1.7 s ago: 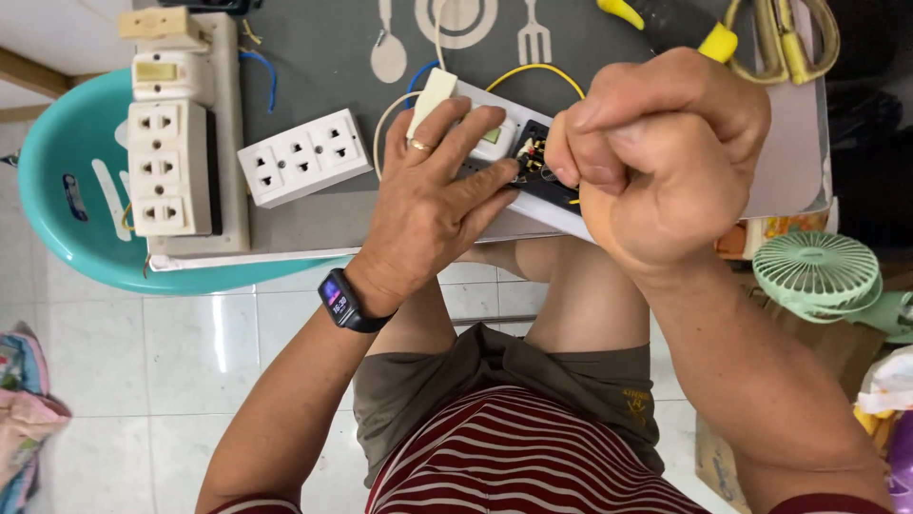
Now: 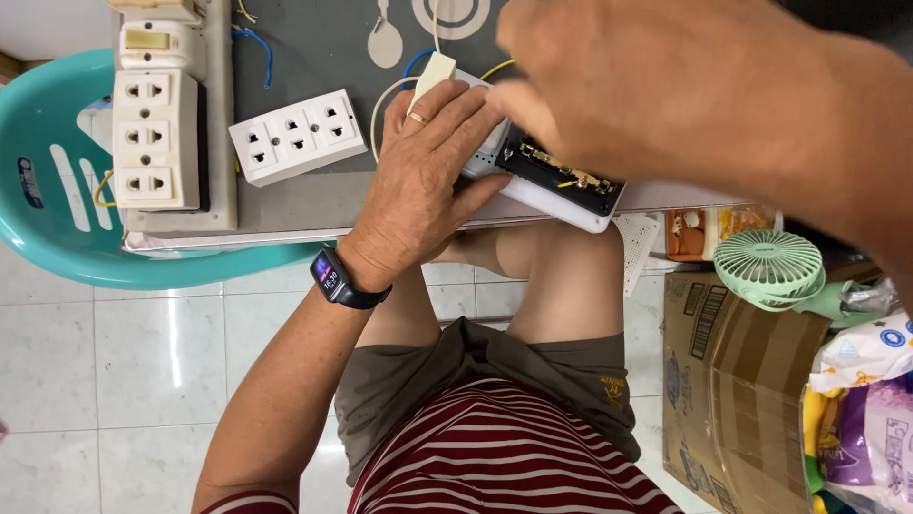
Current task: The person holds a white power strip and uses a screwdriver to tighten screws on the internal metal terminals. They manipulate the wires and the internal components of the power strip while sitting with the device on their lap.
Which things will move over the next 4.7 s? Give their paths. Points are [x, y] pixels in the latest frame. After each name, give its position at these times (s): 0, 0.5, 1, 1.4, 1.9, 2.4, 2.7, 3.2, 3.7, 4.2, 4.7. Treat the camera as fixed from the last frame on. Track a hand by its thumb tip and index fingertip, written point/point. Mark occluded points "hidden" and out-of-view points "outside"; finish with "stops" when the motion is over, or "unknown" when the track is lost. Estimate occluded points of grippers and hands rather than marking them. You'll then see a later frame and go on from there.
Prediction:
white power strip with open black socket and wires: [516, 148] [516, 148] [516, 148] [516, 148] [530, 137] [481, 101] [471, 91] stops
black screwdriver with blue cap: hidden [532, 66] [555, 51] [827, 240] [629, 251] [503, 272] [664, 250] [658, 175] [600, 144] [537, 137] hidden
left hand: [505, 174]/[503, 105] [509, 196]/[509, 109] [529, 200]/[515, 100] [488, 106]/[480, 33] [500, 129]/[538, 72] [447, 29]/[531, 1] [536, 224]/[516, 148] [492, 210]/[490, 172] [500, 208]/[498, 171] [487, 200]/[493, 164] [488, 197]/[502, 164]
right hand: [489, 90]/[578, 54] [502, 97]/[554, 74] [530, 73]/[633, 60] [905, 231]/[871, 219] [609, 231]/[602, 268] [490, 270]/[494, 279] [651, 245]/[626, 258] [632, 153]/[688, 111] [588, 122]/[608, 85] [547, 136]/[533, 139] [530, 120]/[532, 127]

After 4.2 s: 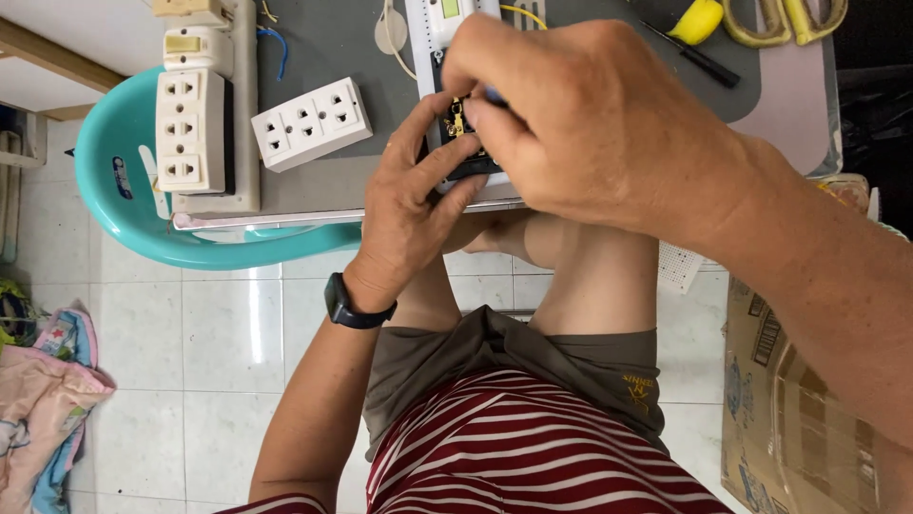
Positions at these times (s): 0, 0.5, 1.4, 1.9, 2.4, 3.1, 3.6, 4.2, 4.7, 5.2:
black screwdriver with blue cap: [489, 97] hidden hidden hidden hidden [562, 186] [544, 185] [533, 202] stops
small silver screw: hidden hidden hidden hidden hidden hidden [444, 186] [449, 191] [450, 197] [454, 203]
left hand: [479, 174]/[478, 135] [478, 171]/[486, 135] [479, 175]/[485, 142] [500, 171]/[488, 163] [499, 148]/[483, 150] [444, 181]/[428, 192] [451, 189]/[434, 188] [455, 195]/[439, 196] [456, 202]/[439, 200] [462, 207]/[446, 207]
right hand: [501, 95]/[483, 99] [490, 82]/[493, 89] [476, 123]/[455, 103] [502, 108]/[457, 101] unknown

